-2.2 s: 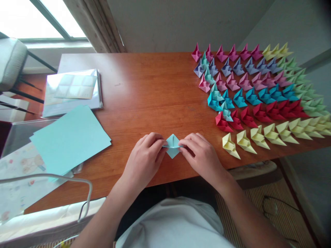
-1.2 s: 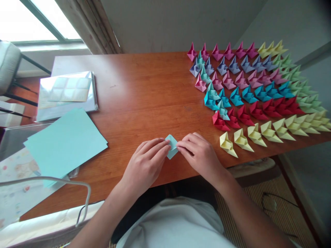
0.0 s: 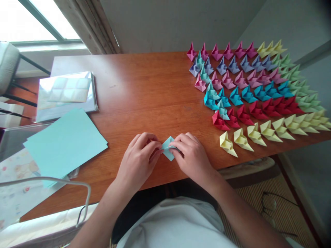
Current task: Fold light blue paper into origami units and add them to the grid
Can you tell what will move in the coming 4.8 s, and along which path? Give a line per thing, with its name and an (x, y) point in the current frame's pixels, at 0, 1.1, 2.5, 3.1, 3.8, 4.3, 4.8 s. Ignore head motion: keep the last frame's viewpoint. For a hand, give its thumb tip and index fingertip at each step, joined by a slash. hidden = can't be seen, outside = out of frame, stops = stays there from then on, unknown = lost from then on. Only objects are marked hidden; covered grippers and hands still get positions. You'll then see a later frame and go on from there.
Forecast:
light blue folded origami paper: (168, 148) (171, 148) (172, 148) (171, 147) (172, 147) (172, 147) (175, 144)
left hand: (160, 148)/(161, 149) (168, 147)/(170, 146) (167, 143)/(169, 139) (166, 142)/(168, 136) (166, 140)/(166, 140) (165, 140)/(166, 140) (173, 161)/(177, 144)
right hand: (172, 148)/(169, 151) (170, 147)/(172, 150) (174, 139)/(177, 144) (173, 138)/(176, 142) (173, 137)/(173, 141) (171, 135)/(175, 138) (171, 135)/(176, 138)

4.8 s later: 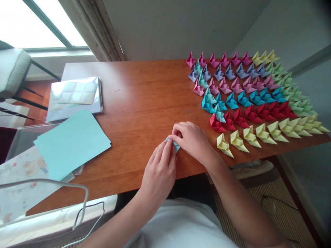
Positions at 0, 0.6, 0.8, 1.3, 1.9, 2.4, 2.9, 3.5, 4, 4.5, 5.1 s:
light blue folded origami paper: (174, 145) (172, 143) (173, 145) (173, 142) (171, 147) (171, 147) (172, 146) (175, 155) (180, 163) (169, 150) (170, 146)
left hand: (172, 160)/(176, 145) (192, 174)/(177, 145) (194, 175)/(181, 145) (191, 174)/(177, 146) (164, 169)/(164, 152) (164, 152)/(163, 141) (166, 147)/(167, 141) (176, 157)/(170, 148) (182, 169)/(181, 167) (172, 152)/(170, 153) (160, 150)/(166, 150)
right hand: (170, 136)/(175, 139) (171, 136)/(176, 139) (174, 134)/(176, 139) (185, 152)/(177, 145) (186, 152)/(178, 144) (186, 147)/(178, 145) (182, 146)/(179, 134) (183, 154)/(180, 154) (179, 153)/(179, 160) (179, 153)/(176, 154) (179, 149)/(173, 148)

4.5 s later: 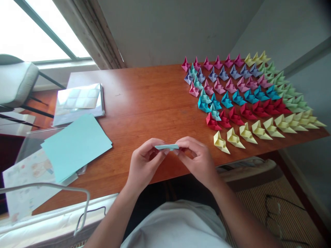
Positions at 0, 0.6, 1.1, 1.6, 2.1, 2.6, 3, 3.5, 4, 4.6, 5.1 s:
light blue folded origami paper: (167, 147) (168, 145) (168, 143) (168, 142) (168, 142) (166, 141) (169, 145) (174, 154) (169, 144) (170, 144) (174, 149)
left hand: (169, 150)/(168, 150) (159, 150)/(165, 149) (163, 149)/(163, 150) (163, 143)/(162, 144) (162, 142)/(164, 138) (161, 146)/(165, 143) (164, 149)/(164, 137) (174, 155)/(172, 160) (169, 146)/(168, 150) (171, 148)/(169, 152) (174, 152)/(173, 156)
right hand: (176, 151)/(173, 151) (178, 147)/(172, 147) (177, 147)/(174, 149) (175, 142)/(175, 144) (172, 144)/(174, 143) (174, 144)/(173, 146) (174, 147)/(170, 140) (173, 149)/(172, 140) (175, 149)/(172, 150) (173, 149)/(173, 151) (175, 146)/(174, 145)

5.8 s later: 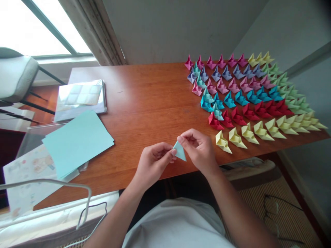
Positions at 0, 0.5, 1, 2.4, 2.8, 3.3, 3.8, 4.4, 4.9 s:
light blue folded origami paper: (179, 151) (174, 143) (173, 143) (175, 147) (172, 146) (174, 146) (176, 147) (177, 147) (173, 146)
left hand: (180, 152)/(177, 157) (175, 146)/(172, 150) (172, 145)/(172, 148) (173, 151)/(176, 142) (169, 145)/(172, 140) (179, 154)/(174, 147) (179, 153)/(177, 160) (180, 151)/(177, 155) (181, 150)/(174, 156)
right hand: (179, 138)/(181, 144) (174, 145)/(175, 149) (183, 141)/(177, 149) (181, 148)/(173, 143) (183, 148)/(171, 142) (177, 147)/(176, 145) (179, 145)/(178, 147) (177, 143)/(176, 143) (177, 144)/(177, 148)

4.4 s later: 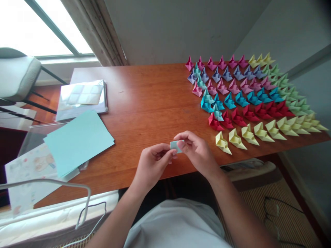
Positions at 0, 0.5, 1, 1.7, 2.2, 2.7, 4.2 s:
light blue folded origami paper: (176, 147) (173, 146) (173, 149) (169, 145) stops
left hand: (179, 151)/(177, 156) (181, 150)/(174, 156) (181, 151)/(176, 158) (164, 150)/(170, 149) (166, 152)/(171, 150) (165, 146)/(169, 147) (166, 142)/(170, 138)
right hand: (176, 143)/(175, 144) (177, 145)/(177, 148) (174, 144)/(174, 147) (173, 144)/(172, 147) (172, 152)/(170, 149) (172, 148)/(171, 148) (175, 140)/(176, 144)

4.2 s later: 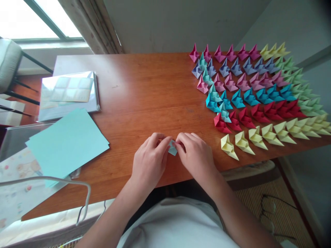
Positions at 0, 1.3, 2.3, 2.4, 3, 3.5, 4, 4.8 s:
light blue folded origami paper: (172, 147) (184, 160) (178, 152) (178, 152) (182, 160) (179, 152) (178, 152) (178, 158)
left hand: (167, 146)/(172, 140) (187, 168)/(184, 171) (180, 158)/(177, 161) (179, 156)/(177, 161) (183, 166)/(183, 166) (168, 159)/(179, 155) (169, 159)/(181, 152) (181, 161)/(179, 160)
right hand: (176, 143)/(178, 148) (180, 156)/(180, 160) (177, 156)/(181, 163) (177, 156)/(183, 165) (183, 155)/(185, 161) (183, 148)/(178, 152) (185, 152)/(176, 146) (180, 162)/(175, 155)

